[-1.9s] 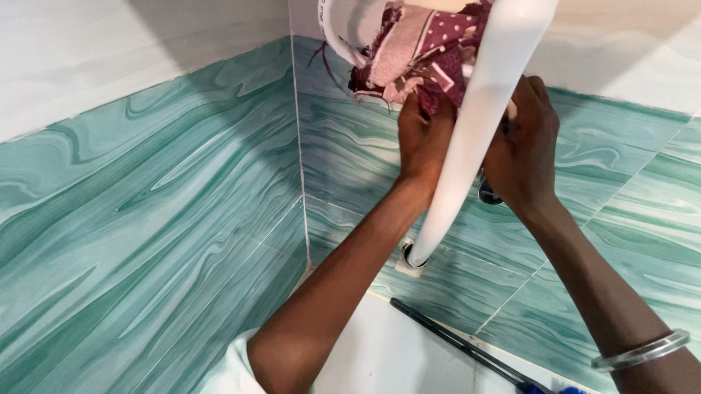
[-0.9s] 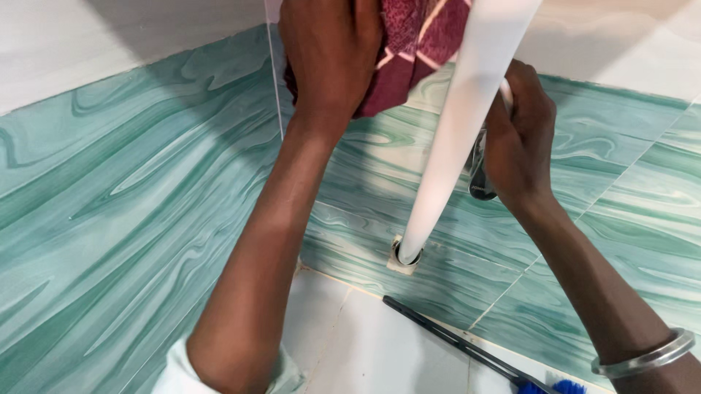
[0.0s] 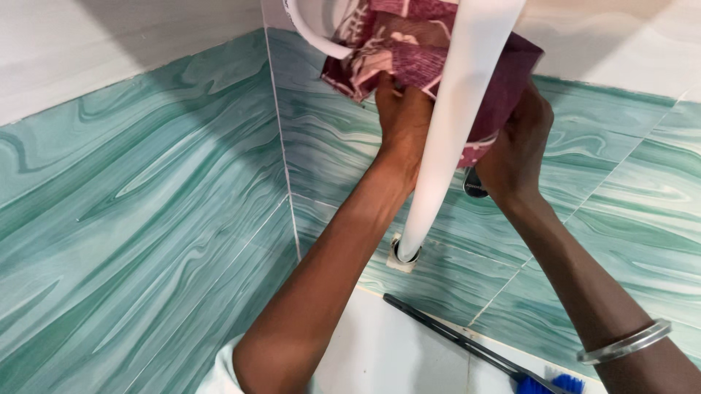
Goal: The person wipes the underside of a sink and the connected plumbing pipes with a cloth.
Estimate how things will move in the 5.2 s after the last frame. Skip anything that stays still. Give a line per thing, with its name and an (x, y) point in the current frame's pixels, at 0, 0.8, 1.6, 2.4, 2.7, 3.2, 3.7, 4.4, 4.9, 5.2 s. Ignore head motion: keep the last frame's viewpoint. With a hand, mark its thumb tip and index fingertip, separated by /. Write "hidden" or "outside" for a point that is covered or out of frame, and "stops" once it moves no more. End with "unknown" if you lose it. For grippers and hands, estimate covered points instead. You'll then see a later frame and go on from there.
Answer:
maroon and pink patterned cloth: (422, 57) (398, 62) (417, 70) (431, 23) (380, 34) outside (373, 34) outside (369, 32) (400, 34)
left hand: (427, 69)/(414, 55) outside/(341, 33) (427, 64)/(415, 81) outside/(396, 15) (345, 10)/outside outside/(361, 24) (354, 14)/(350, 5) outside (336, 26)/(354, 13) (393, 34)/(410, 32)
right hand: (486, 94)/(475, 87) (484, 87)/(478, 91) (516, 88)/(494, 96) (490, 100)/(481, 87) (488, 95)/(483, 78) (493, 100)/(494, 79) (487, 113)/(493, 81) (493, 103)/(494, 82) (545, 93)/(503, 72) (554, 95)/(508, 73)

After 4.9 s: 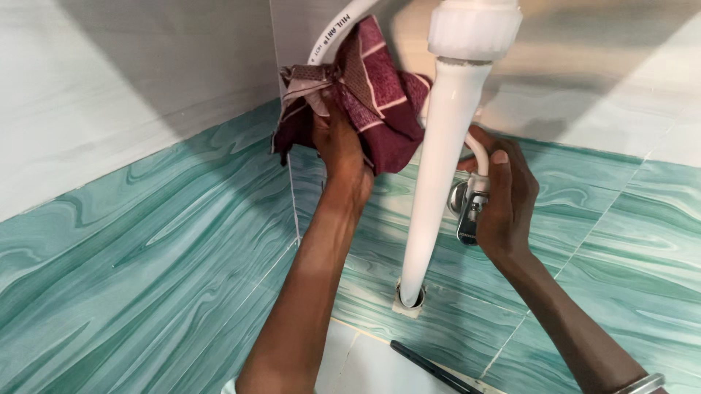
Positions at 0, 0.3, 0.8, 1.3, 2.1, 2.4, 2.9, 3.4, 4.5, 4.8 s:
maroon and pink patterned cloth: (359, 98) (385, 100) (396, 114) (352, 160) (369, 121) (452, 143) (465, 139) (378, 141) (354, 161) (253, 125)
left hand: (331, 95)/(346, 84) (379, 101)/(394, 98) (405, 122)/(405, 130) (348, 147)/(358, 148) (396, 140)/(377, 142) (443, 177)/(436, 177) (468, 173)/(461, 169) (417, 150)/(416, 135) (376, 165)/(387, 140) (308, 152)/(298, 134)
right hand: (503, 152)/(472, 132) (513, 153)/(476, 133) (496, 156)/(480, 141) (486, 162)/(477, 143) (539, 169)/(512, 133) (559, 184)/(553, 126) (512, 179)/(510, 142) (449, 205)/(498, 143) (452, 209)/(478, 154) (462, 210)/(489, 154)

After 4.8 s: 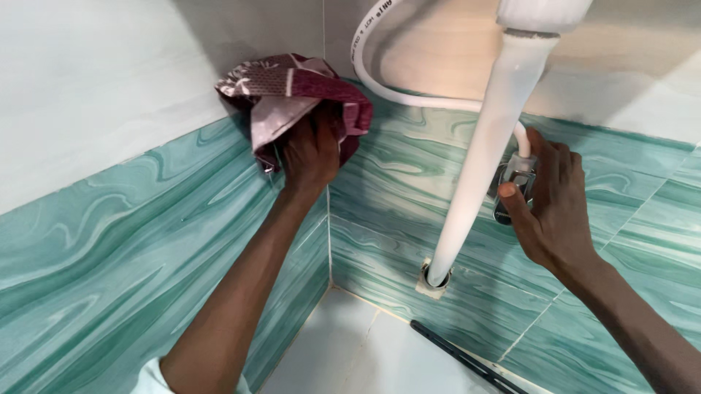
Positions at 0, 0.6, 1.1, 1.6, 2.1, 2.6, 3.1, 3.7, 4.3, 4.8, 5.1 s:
maroon and pink patterned cloth: (294, 101) (423, 60) (370, 96) (390, 108) (400, 133) (332, 75) (391, 99) (431, 99) (451, 103) (403, 76) (385, 97)
left hand: (344, 129)/(335, 111) (422, 34)/(418, 45) (388, 99)/(362, 91) (404, 124)/(417, 122) (399, 130)/(394, 151) (412, 50)/(402, 70) (362, 65)/(367, 59) (413, 101)/(423, 110) (435, 111)/(445, 116) (399, 61)/(393, 77) (363, 68)/(363, 85)
right hand: (502, 186)/(532, 133) (504, 175)/(518, 129) (491, 181)/(519, 130) (493, 180)/(527, 132) (490, 186)/(520, 133) (495, 181)/(524, 134) (491, 177)/(516, 130) (491, 179)/(519, 131) (489, 184)/(510, 147) (490, 178)/(521, 138) (487, 181)/(518, 139)

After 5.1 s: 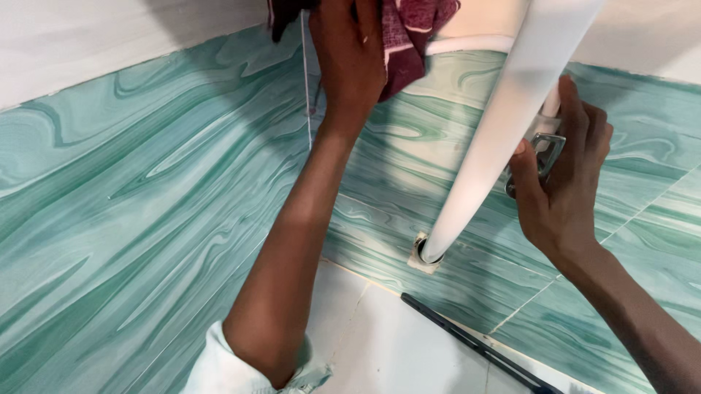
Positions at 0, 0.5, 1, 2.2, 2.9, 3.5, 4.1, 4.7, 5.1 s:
maroon and pink patterned cloth: (394, 35) (475, 59) (436, 74) (444, 61) (384, 21) (405, 71) (477, 79) (484, 84) (532, 88)
left hand: outside/(366, 18) (470, 59)/(467, 69) (408, 63)/(408, 81) (437, 50)/(446, 83) outside/(356, 22) (382, 36)/(397, 34) (456, 26)/(452, 43) (482, 96)/(467, 88) (507, 91)/(505, 65)
right hand: (517, 147)/(563, 94) (510, 150)/(540, 104) (510, 156)/(563, 89) (510, 149)/(555, 104) (508, 153)/(563, 94) (505, 147)/(564, 92) (504, 161)/(563, 85) (609, 156)/(602, 84) (633, 137)/(586, 91)

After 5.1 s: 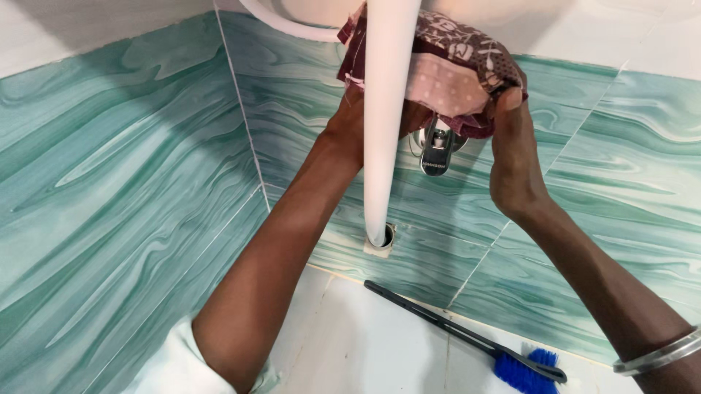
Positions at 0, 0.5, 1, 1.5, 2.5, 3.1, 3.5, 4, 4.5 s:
maroon and pink patterned cloth: (438, 71) (293, 59) (401, 75) (299, 78) outside outside outside (292, 39) (347, 25)
left hand: (417, 75)/(411, 50) (324, 93)/(317, 60) (431, 92)/(433, 63) (330, 98)/(346, 87) outside outside (302, 1)/outside (301, 56)/(313, 65) (350, 26)/(377, 26)
right hand: (512, 106)/(484, 70) (464, 125)/(473, 68) (471, 114)/(455, 86) (437, 116)/(446, 79) (438, 111)/(459, 89) (417, 141)/(451, 70) (419, 132)/(445, 70) (412, 136)/(449, 57) (423, 132)/(456, 61)

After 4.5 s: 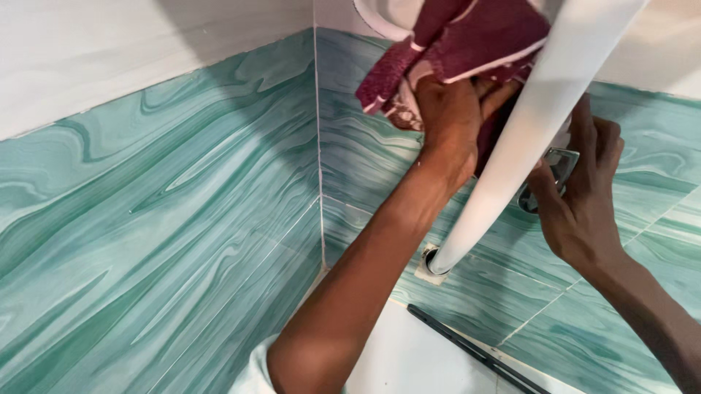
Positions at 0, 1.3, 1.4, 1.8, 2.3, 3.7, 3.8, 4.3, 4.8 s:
maroon and pink patterned cloth: (460, 55) (387, 70) (413, 68) (517, 95) (413, 42) outside outside outside (568, 56)
left hand: (464, 56)/(490, 58) (402, 75)/(409, 70) (418, 66)/(437, 69) (515, 111)/(518, 122) (413, 82)/(407, 88) outside outside (640, 43)/outside (579, 113)/(569, 61)
right hand: (530, 166)/(577, 100) (530, 164)/(570, 98) (525, 163)/(566, 97) (516, 168)/(537, 134) (565, 175)/(582, 116) outside outside (692, 64)/(660, 21) (583, 149)/(558, 163)

